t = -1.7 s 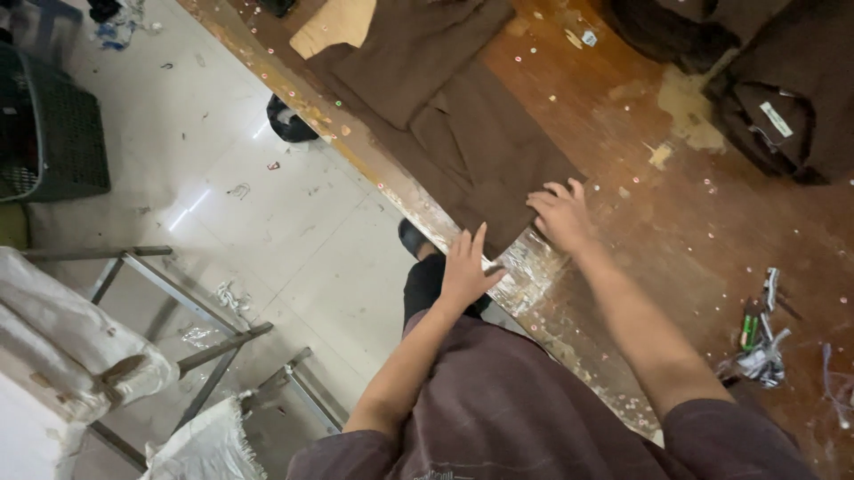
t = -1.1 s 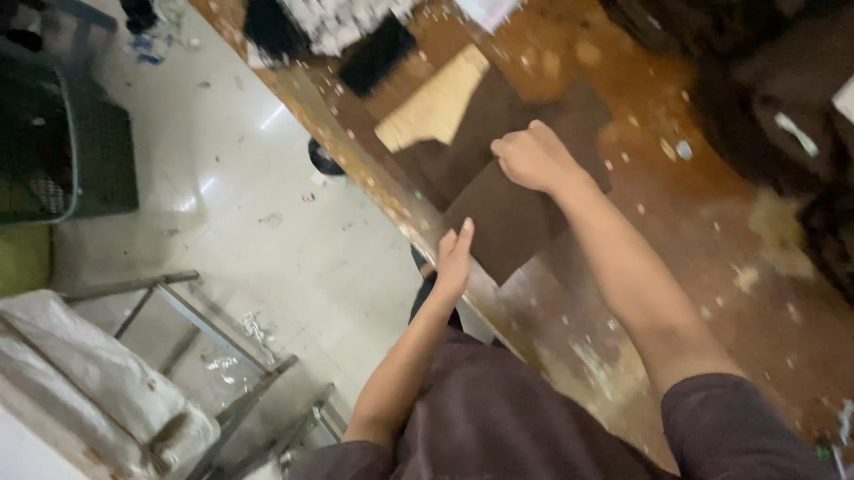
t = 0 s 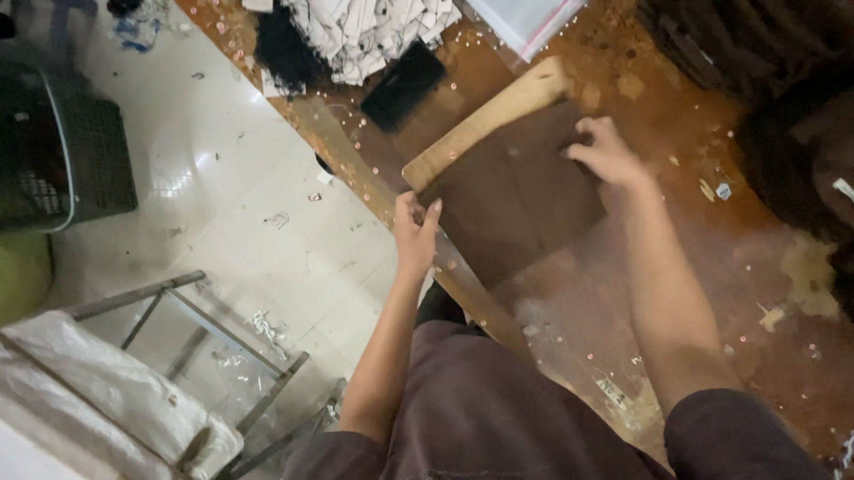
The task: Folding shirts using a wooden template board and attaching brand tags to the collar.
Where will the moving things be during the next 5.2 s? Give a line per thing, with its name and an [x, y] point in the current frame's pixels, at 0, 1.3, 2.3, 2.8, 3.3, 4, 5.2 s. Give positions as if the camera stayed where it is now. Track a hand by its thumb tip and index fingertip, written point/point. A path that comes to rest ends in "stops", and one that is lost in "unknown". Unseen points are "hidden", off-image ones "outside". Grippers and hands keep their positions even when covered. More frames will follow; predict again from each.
brown shirt: [518, 193] [551, 242] [542, 234] [544, 233] [529, 203] [478, 132] [477, 133]
wooden template board: [507, 167] [554, 256] [547, 247] [631, 349] [695, 334] stops
left hand: [433, 207]/[422, 205] [514, 308]/[505, 299] [405, 292]/[413, 297] [556, 334]/[550, 312] [526, 317]/[534, 294] [442, 212]/[447, 190] [443, 212]/[450, 186]
right hand: [570, 156]/[577, 138] [597, 332]/[604, 327] [577, 321]/[572, 322] [669, 426]/[665, 424] [559, 274]/[585, 246] [462, 97]/[473, 88] outside/[477, 0]

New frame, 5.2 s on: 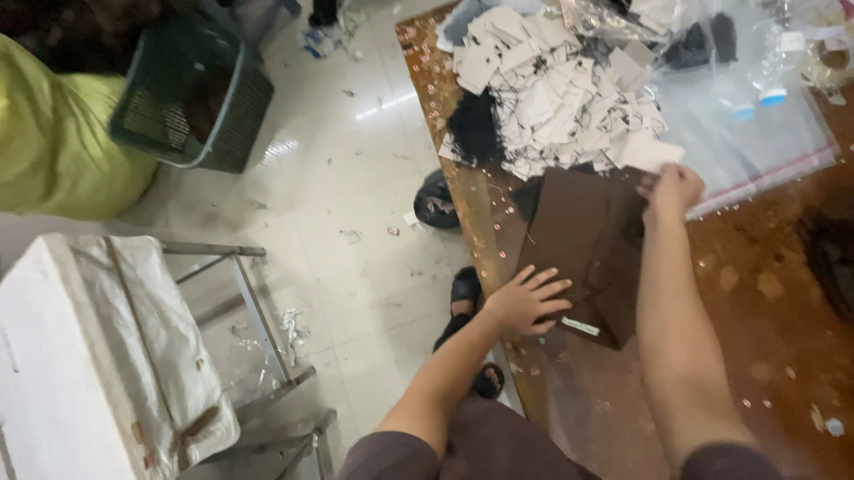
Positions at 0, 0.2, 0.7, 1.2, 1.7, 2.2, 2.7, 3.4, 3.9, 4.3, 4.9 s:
brown shirt: [584, 253] [590, 264] [615, 438] stops
white paper brand tag: [651, 153] [653, 229] [589, 358] [597, 464] [596, 455] [600, 461] [598, 460] [597, 453] [601, 458] [607, 479] outside
left hand: [551, 322]/[567, 303] [551, 325]/[566, 304] [557, 417]/[570, 389] [584, 470]/[574, 437] [588, 459]/[589, 453] [593, 464]/[593, 457] [593, 463]/[591, 456] [591, 462]/[591, 456] [594, 467]/[591, 459] outside outside
right hand: [667, 167]/[663, 166] [669, 241]/[660, 243] [608, 365]/[605, 365] [616, 457]/[611, 458] [612, 441]/[610, 442] [612, 444]/[615, 436] [611, 443]/[616, 437] [610, 432]/[618, 429] [627, 436]/[631, 434] [647, 443]/[650, 439] outside

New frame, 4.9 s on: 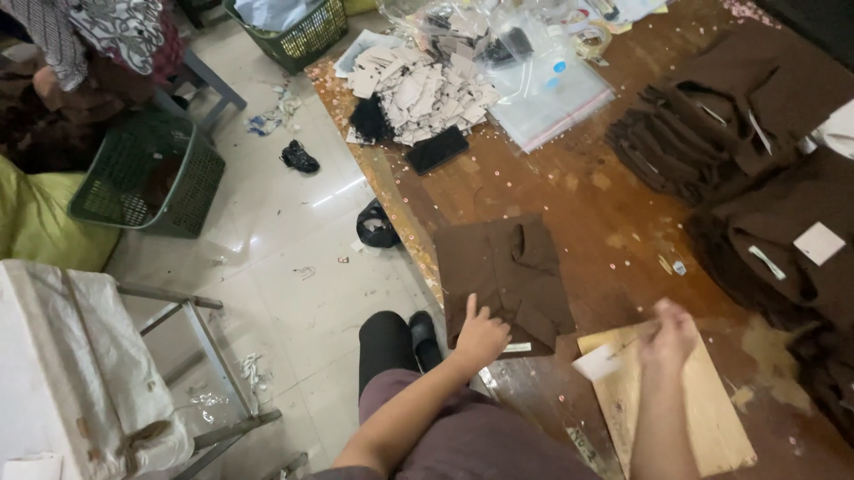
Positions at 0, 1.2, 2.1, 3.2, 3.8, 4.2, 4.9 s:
white paper brand tag: [596, 363] [582, 314] [579, 314] [586, 322] [592, 349] [482, 383] [491, 386]
left hand: [510, 337]/[501, 337] [507, 343]/[501, 332] [507, 341]/[500, 332] [508, 345]/[504, 338] [507, 342]/[505, 345] [509, 353]/[506, 357] [508, 346]/[506, 342]
right hand: [653, 305]/[665, 307] [585, 309]/[585, 308] [583, 310]/[580, 302] [613, 303]/[609, 312] [555, 337]/[549, 342] [506, 363]/[503, 370] [505, 359]/[505, 358]

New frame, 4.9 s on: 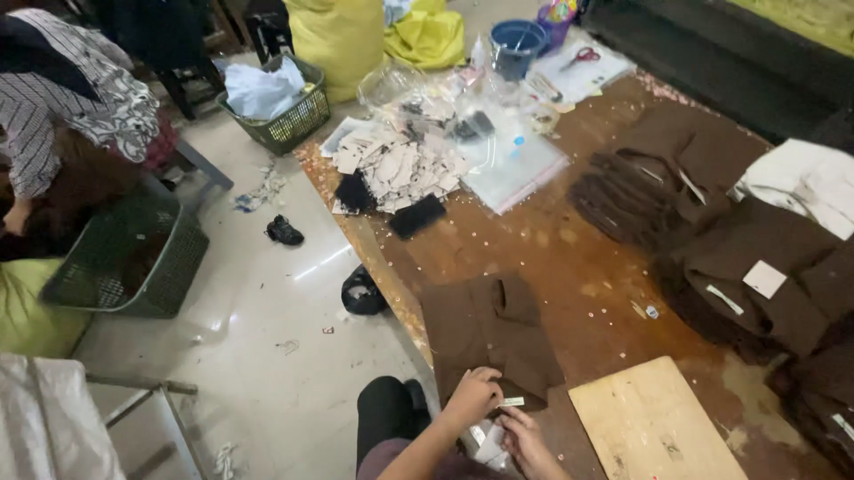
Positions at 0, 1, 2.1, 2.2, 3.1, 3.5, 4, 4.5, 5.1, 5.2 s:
white paper brand tag: [490, 444] [470, 428] [498, 434] [500, 440] [503, 432] [508, 429] [509, 419] [509, 416] [514, 407] [503, 375]
left hand: [502, 399]/[500, 394] [496, 362]/[496, 367] [494, 368]/[497, 357] [495, 369]/[499, 357] [508, 393]/[517, 376] [507, 389]/[514, 370] [508, 385]/[511, 369] [514, 389]/[521, 385] [489, 389]/[493, 380] [487, 396]/[492, 383]
right hand: [500, 413]/[501, 412] [489, 443]/[489, 419] [513, 441]/[503, 428] [507, 431]/[504, 428] [513, 397]/[510, 394] [513, 393]/[511, 393] [510, 390]/[508, 388] [523, 398]/[518, 402] [524, 409]/[526, 416] [520, 377]/[521, 381]

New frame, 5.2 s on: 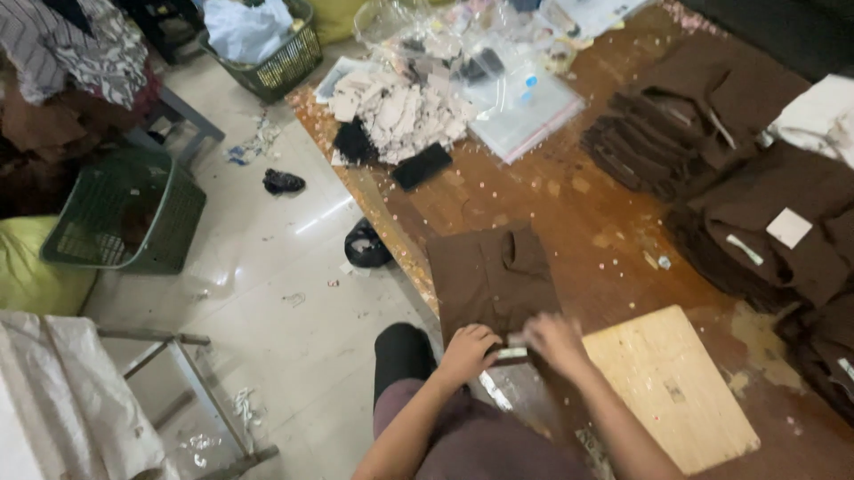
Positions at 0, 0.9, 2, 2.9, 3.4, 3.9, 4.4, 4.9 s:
brown shirt: [494, 291] [496, 280] [495, 273] [489, 273] [496, 280] [492, 275] [495, 279] [521, 242]
white paper brand tag: [519, 339] [488, 313] stops
left hand: [496, 357]/[500, 344] [494, 344]/[485, 340] [482, 308]/[484, 271] [483, 326]/[483, 294] [481, 346]/[482, 337] [484, 351]/[493, 340] [486, 363]/[496, 343] [489, 312]/[500, 294]
right hand: [529, 339]/[530, 343] [510, 337]/[510, 323] [511, 302]/[511, 267] [515, 319]/[512, 285] [509, 340]/[514, 325] [498, 327]/[491, 312] [502, 333]/[505, 314] [524, 312]/[528, 288]

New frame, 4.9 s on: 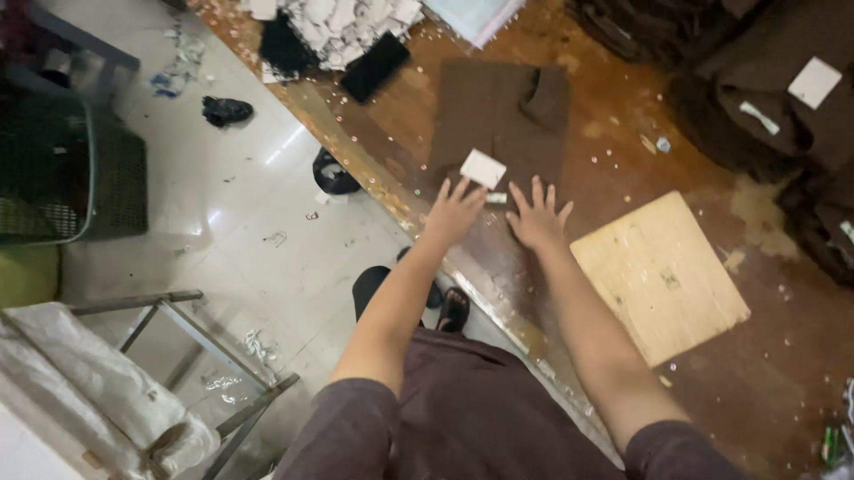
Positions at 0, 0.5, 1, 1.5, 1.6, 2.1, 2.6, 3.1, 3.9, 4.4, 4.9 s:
brown shirt: [499, 133] [510, 123] [488, 144] [481, 139] [478, 151] [627, 161] outside outside hidden hidden hidden
white paper brand tag: [483, 168] [483, 168] [483, 168] [454, 157] [452, 167] [608, 174] outside [842, 43] hidden hidden hidden
left hand: [473, 219]/[482, 197] [471, 215]/[481, 191] [442, 221]/[448, 202] [443, 158]/[416, 136] [442, 166]/[421, 142] [589, 171]/[582, 133] [824, 39]/outside [765, 74]/[770, 44] [441, 403]/[461, 421] outside outside
right hand: [510, 213]/[512, 186] [509, 217]/[517, 183] [483, 242]/[494, 214] [514, 166]/[535, 181] [512, 178]/[526, 185] [674, 181]/[692, 174] outside outside [421, 410]/[433, 431] outside outside

